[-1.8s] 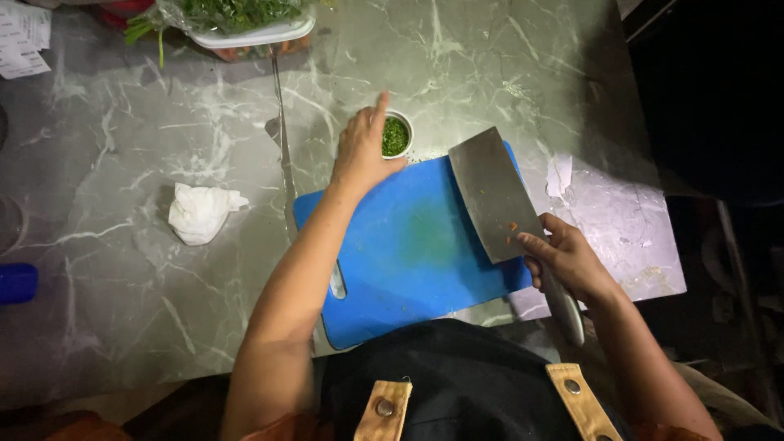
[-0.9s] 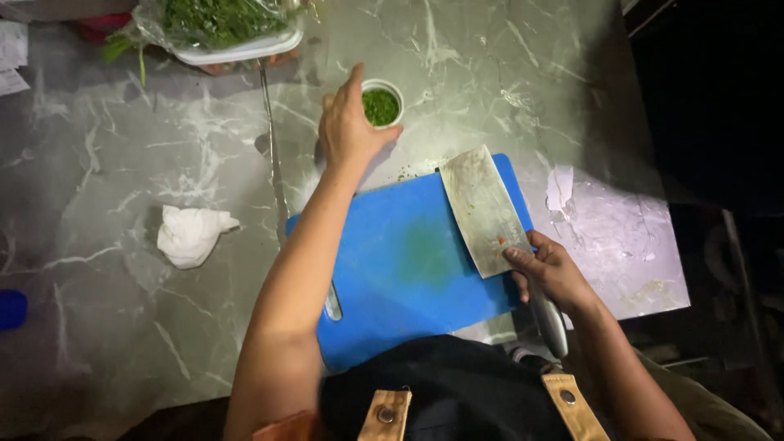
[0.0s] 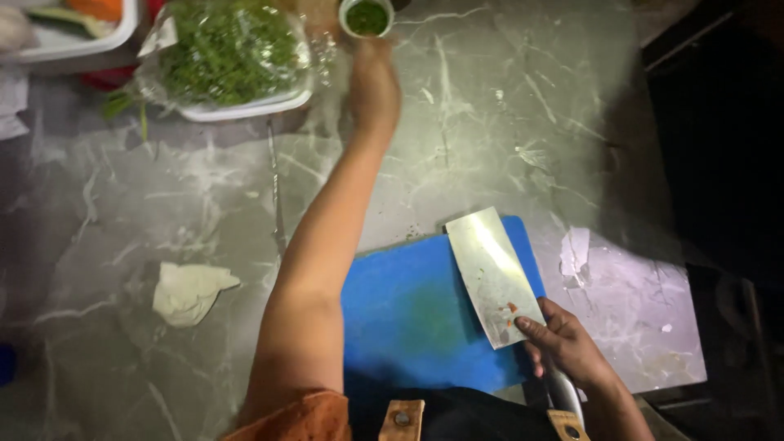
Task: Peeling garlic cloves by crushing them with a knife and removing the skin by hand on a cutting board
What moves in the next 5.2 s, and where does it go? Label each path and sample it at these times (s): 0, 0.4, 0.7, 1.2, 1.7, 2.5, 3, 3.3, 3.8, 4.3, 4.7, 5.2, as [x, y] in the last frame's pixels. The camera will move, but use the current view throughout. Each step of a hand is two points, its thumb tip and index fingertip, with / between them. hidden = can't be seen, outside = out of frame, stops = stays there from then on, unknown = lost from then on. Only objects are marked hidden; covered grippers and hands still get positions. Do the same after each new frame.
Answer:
steel cleaver: [505, 300] [498, 293] [521, 313] [489, 298] [461, 262] [471, 276] [478, 330] stops
blue cutting board: [429, 316] [429, 316] [429, 316] [429, 316] [393, 292] [419, 281] stops
garlic bulb: [9, 27] [87, 37] [134, 43] [206, 147] [304, 303] [342, 280] [422, 300] [419, 306] [412, 300] [413, 314] [410, 310] [409, 300]
left hand: [383, 47]/[383, 37] [193, 53]/[208, 29] [163, 50]/[98, 33] [240, 159]/[194, 138] [331, 303]/[303, 285] [367, 280]/[329, 256] [429, 302]/[405, 253] [372, 275]/[382, 263] [398, 266]/[403, 263] [414, 281]/[410, 264] [416, 280]/[412, 266] [403, 262]/[407, 258]
right hand: [518, 321]/[517, 320] [518, 313]/[533, 349] [542, 333]/[539, 333] [510, 310]/[511, 304] [484, 293]/[492, 266] [477, 296]/[489, 270] [429, 304]/[436, 249] [427, 297]/[429, 255] [418, 311]/[421, 267] [419, 312]/[409, 264] [419, 309]/[404, 261] [412, 304]/[405, 264]

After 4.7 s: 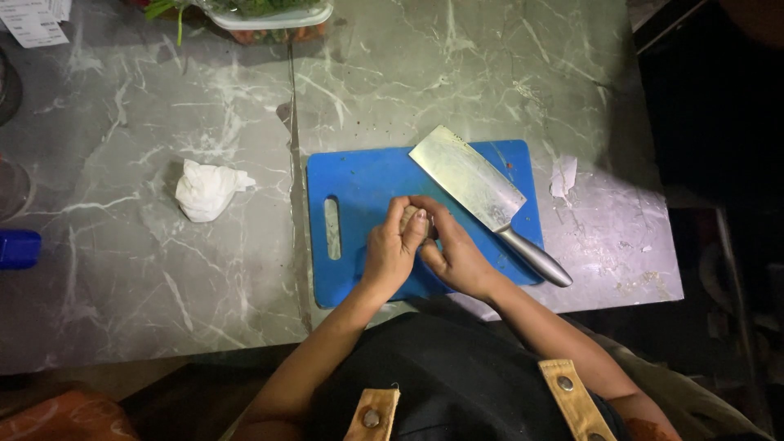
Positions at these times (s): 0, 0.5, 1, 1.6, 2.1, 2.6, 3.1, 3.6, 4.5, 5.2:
garlic bulb: [414, 222] [413, 220] [409, 222] [403, 229] [408, 220] [407, 218] [390, 222] [397, 216] stops
papery garlic skin: hidden hidden hidden [443, 208] [445, 200] [446, 193] [448, 185] [461, 111] stops
left hand: [420, 212]/[417, 204] [409, 201]/[412, 202] [417, 210]/[412, 206] [406, 209]/[408, 212] [432, 223]/[426, 202] [428, 216]/[422, 203] [412, 225]/[407, 205] [411, 227]/[410, 195] [412, 212]/[407, 202] [418, 212]/[411, 201]
right hand: [422, 237]/[410, 190] [415, 234]/[411, 195] [417, 233]/[407, 198] [444, 213]/[447, 184] [439, 207]/[439, 208] [443, 206]/[440, 215] [466, 180]/[464, 185] [469, 129]/[469, 111] [410, 219]/[415, 199] [418, 219]/[423, 210]

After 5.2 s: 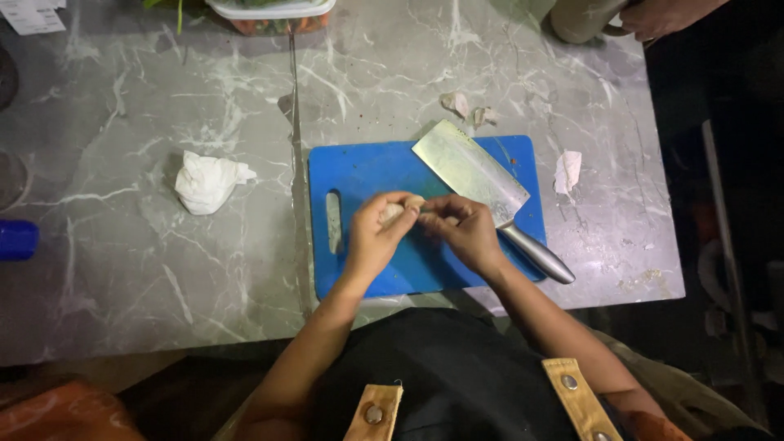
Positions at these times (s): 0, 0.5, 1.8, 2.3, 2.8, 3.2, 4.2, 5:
garlic bulb: [396, 213] [396, 204] [409, 213] [393, 205] [396, 207] [376, 206] [396, 197] [410, 203]
left hand: [420, 211]/[413, 200] [399, 198]/[404, 185] [413, 213]/[404, 192] [389, 204]/[386, 184] [391, 204]/[390, 185] [370, 204]/[366, 186] [386, 199]/[386, 178] [405, 210]/[401, 183]
right hand: [419, 218]/[424, 209] [434, 217]/[432, 202] [426, 218]/[413, 190] [441, 205]/[434, 196] [417, 208]/[408, 195] [416, 201]/[417, 191] [424, 198]/[422, 172] [409, 226]/[424, 182]

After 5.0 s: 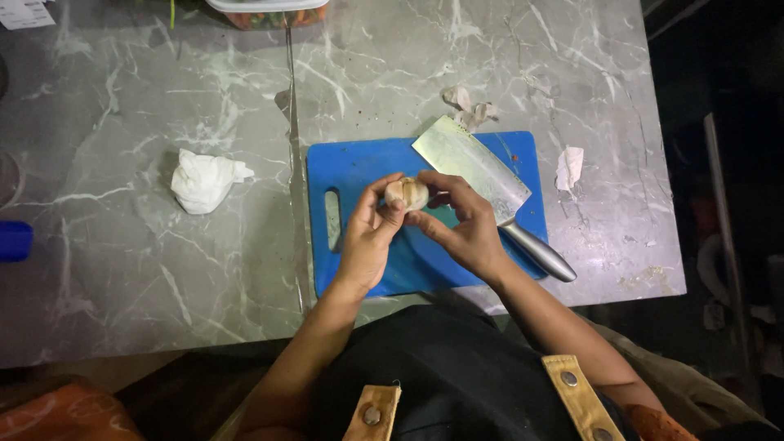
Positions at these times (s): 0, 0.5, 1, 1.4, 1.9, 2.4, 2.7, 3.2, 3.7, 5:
garlic bulb: [407, 195] [410, 214] [400, 188] [413, 203] [402, 201] [406, 192] [417, 186] [417, 192] [437, 203] [402, 191]
left hand: [403, 203]/[398, 175] [391, 194]/[418, 185] [385, 183]/[393, 168] [391, 186]/[411, 197] [390, 174]/[410, 185] [413, 207]/[402, 169] [416, 211]/[395, 154] [415, 204]/[413, 168] [423, 214]/[431, 165] [396, 204]/[395, 168]
right hand: [406, 219]/[421, 174] [427, 200]/[425, 202] [421, 185]/[446, 160] [402, 221]/[429, 210] [445, 174]/[446, 177] [455, 142]/[463, 123] [402, 201]/[412, 168] [414, 196]/[428, 183] [426, 202]/[438, 189] [461, 122]/[462, 115]

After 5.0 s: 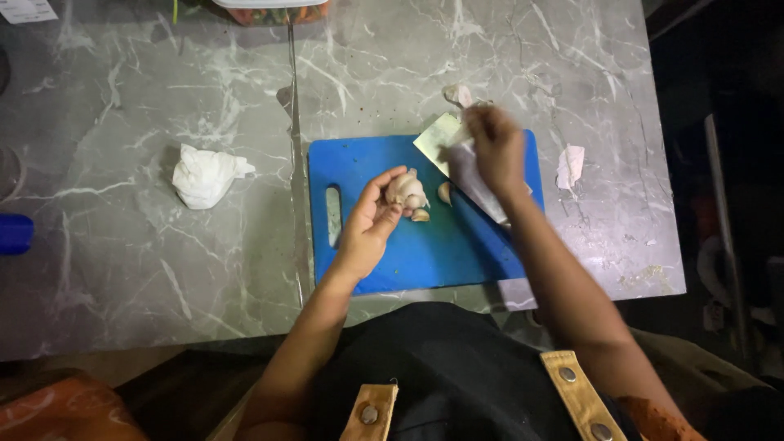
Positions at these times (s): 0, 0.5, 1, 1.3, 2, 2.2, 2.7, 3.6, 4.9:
garlic bulb: [405, 191] [408, 186] [410, 194] [400, 192] [416, 201] [414, 202] [411, 200] [383, 191] [405, 207]
left hand: [400, 204]/[399, 168] [408, 202]/[398, 166] [415, 208]/[407, 171] [406, 205]/[398, 169] [405, 213]/[416, 182] [414, 214]/[415, 180] [421, 216]/[411, 177] [399, 205]/[386, 175] [409, 206]/[407, 182]
right hand: [465, 122]/[466, 115] [414, 200]/[413, 176] [435, 180]/[430, 169] [428, 196]/[424, 178] [427, 205]/[414, 186] [436, 202]/[421, 185] [421, 209]/[422, 189] [435, 197]/[434, 183] [413, 222]/[413, 197]

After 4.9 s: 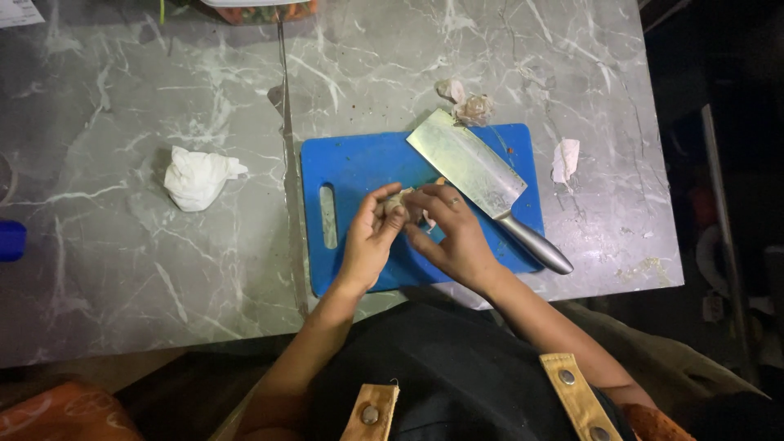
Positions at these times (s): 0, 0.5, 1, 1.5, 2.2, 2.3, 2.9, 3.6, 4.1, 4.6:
garlic bulb: [397, 207] [395, 221] [393, 223] [409, 206] [393, 184] [390, 178] [395, 191] [399, 202] [409, 186] [406, 203]
left hand: [402, 206]/[399, 182] [410, 216]/[403, 206] [404, 216]/[400, 208] [386, 194]/[408, 181] [378, 166]/[400, 160] [373, 166]/[394, 158] [380, 177]/[395, 183] [384, 183]/[395, 188] [392, 184]/[398, 163] [393, 195]/[404, 189]
right hand: [406, 223]/[404, 197] [397, 232]/[394, 208] [396, 236]/[391, 209] [398, 228]/[406, 189] [482, 85]/[481, 95] [479, 90]/[480, 84] [400, 205]/[395, 173] [403, 211]/[389, 183] [403, 204]/[414, 176] [405, 219]/[416, 198]

